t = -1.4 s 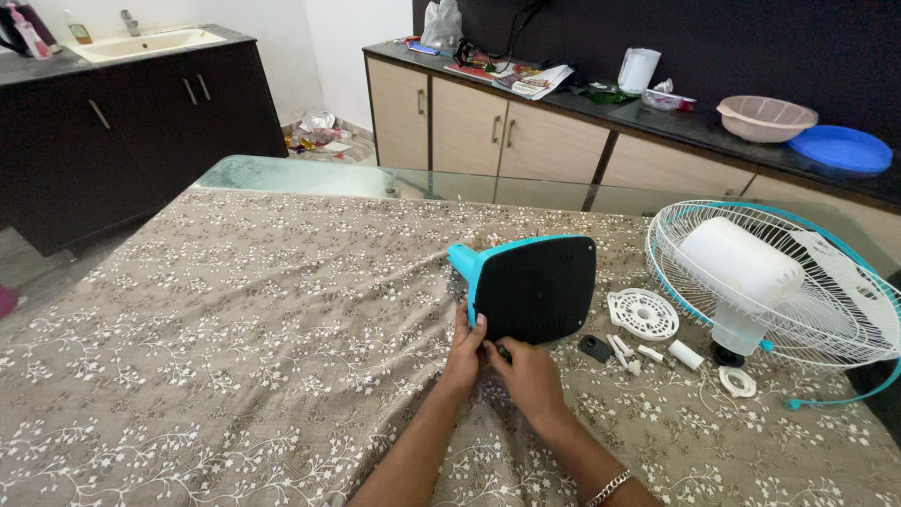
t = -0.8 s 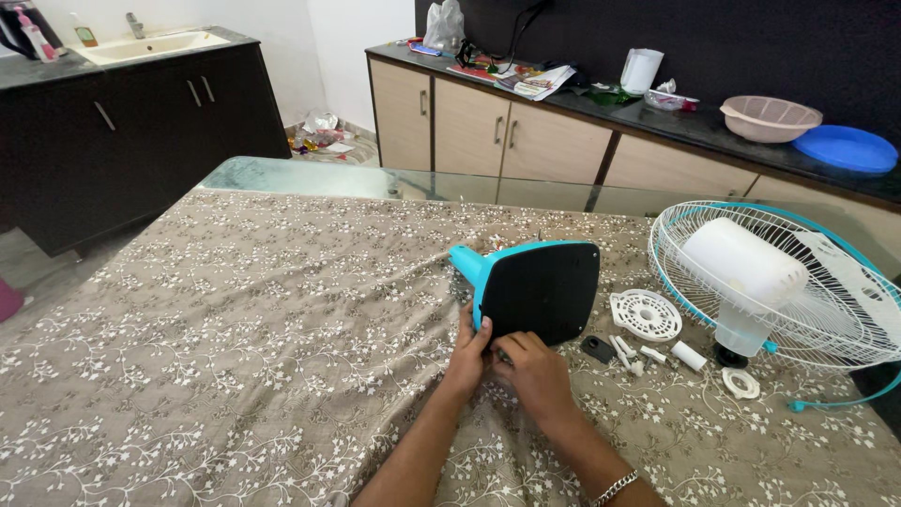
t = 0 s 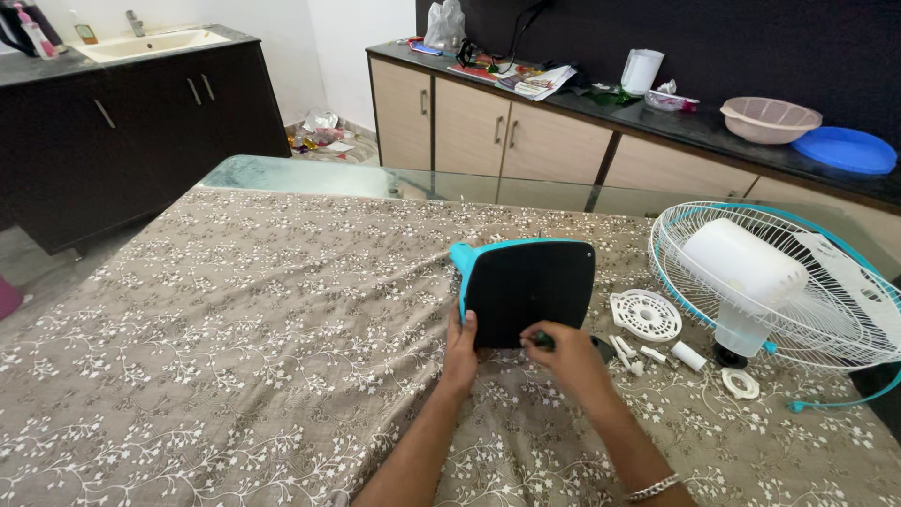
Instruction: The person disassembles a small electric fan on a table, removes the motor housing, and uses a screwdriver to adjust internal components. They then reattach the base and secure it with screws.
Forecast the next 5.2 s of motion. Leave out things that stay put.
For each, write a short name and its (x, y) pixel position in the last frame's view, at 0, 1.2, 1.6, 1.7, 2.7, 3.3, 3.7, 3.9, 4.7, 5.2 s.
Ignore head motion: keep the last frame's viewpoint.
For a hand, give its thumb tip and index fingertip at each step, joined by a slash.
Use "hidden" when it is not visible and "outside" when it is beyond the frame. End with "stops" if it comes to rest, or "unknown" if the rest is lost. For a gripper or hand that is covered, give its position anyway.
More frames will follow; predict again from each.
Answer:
teal fan base with black bottom plate: (525, 293) (490, 286) stops
green-handled screwdriver: (543, 341) (576, 327) (557, 331) (560, 329) (590, 337) (580, 352) (587, 348) (586, 350) (561, 344) (563, 343)
left hand: (465, 308)/(459, 293) (417, 306)/(422, 300) (502, 322)/(485, 314) (509, 325)/(491, 312) (532, 330)/(504, 307) (534, 326)/(516, 309) stops
right hand: (526, 348)/(528, 337) (552, 321)/(565, 305) (540, 323)/(542, 315) (544, 326)/(546, 315) (580, 338)/(582, 327) (565, 348)/(574, 339) (573, 347)/(578, 335) (570, 348)/(576, 335) (556, 357)/(554, 347) (559, 358)/(559, 346)

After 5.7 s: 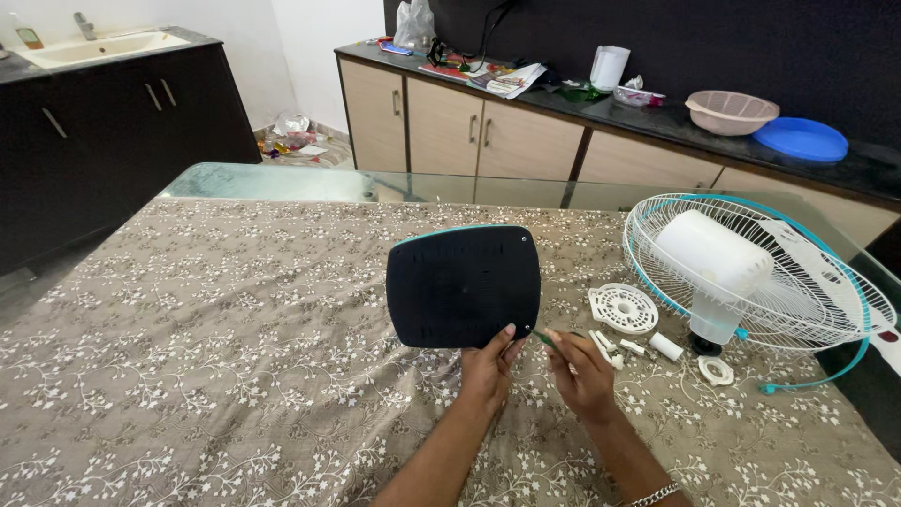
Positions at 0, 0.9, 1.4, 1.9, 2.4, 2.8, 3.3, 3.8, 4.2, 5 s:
right hand: (546, 351)/(549, 339) (538, 356)/(542, 348) (535, 356)/(541, 348) (547, 357)/(548, 345) (537, 360)/(541, 352) (535, 359)/(535, 350) (542, 353)/(547, 340) (549, 350)/(551, 329) (536, 337)/(550, 343) (527, 340)/(539, 332)

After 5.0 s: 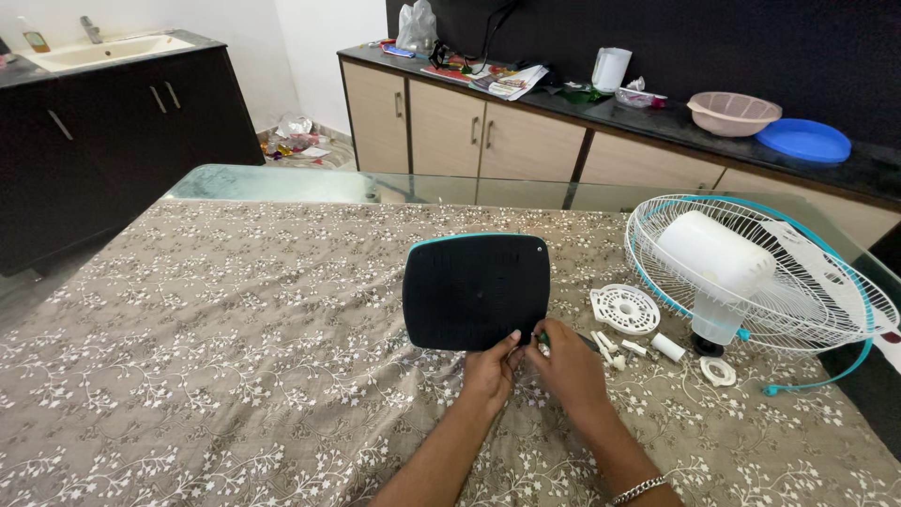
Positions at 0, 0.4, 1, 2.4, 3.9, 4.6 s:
teal fan base with black bottom plate: (476, 292) (475, 291) (469, 292) (469, 318) stops
green-handled screwdriver: (543, 348) (546, 342) (593, 359) (552, 333) (573, 339) (576, 340)
left hand: (517, 335)/(511, 325) (516, 336)/(508, 324) (506, 327)/(502, 321) (559, 379)/(545, 392) (541, 304)/(540, 290) (541, 301)/(540, 293)
right hand: (529, 341)/(542, 333) (529, 339)/(539, 332) (576, 376)/(577, 370) (536, 335)/(534, 322) (557, 329)/(571, 327) (561, 322)/(573, 331)

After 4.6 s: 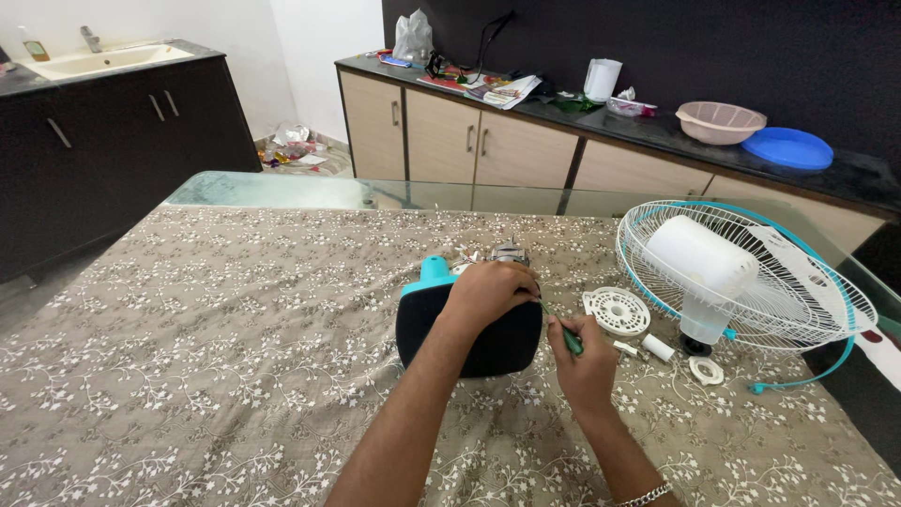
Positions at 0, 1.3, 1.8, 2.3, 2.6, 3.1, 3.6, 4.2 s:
green-handled screwdriver: (567, 338) (556, 332) (548, 322) (542, 316) (542, 312) (549, 314) stops
right hand: (553, 321)/(564, 329) (536, 321)/(553, 323) (535, 334)/(544, 321) (535, 334)/(537, 325) (543, 333)/(543, 324) stops

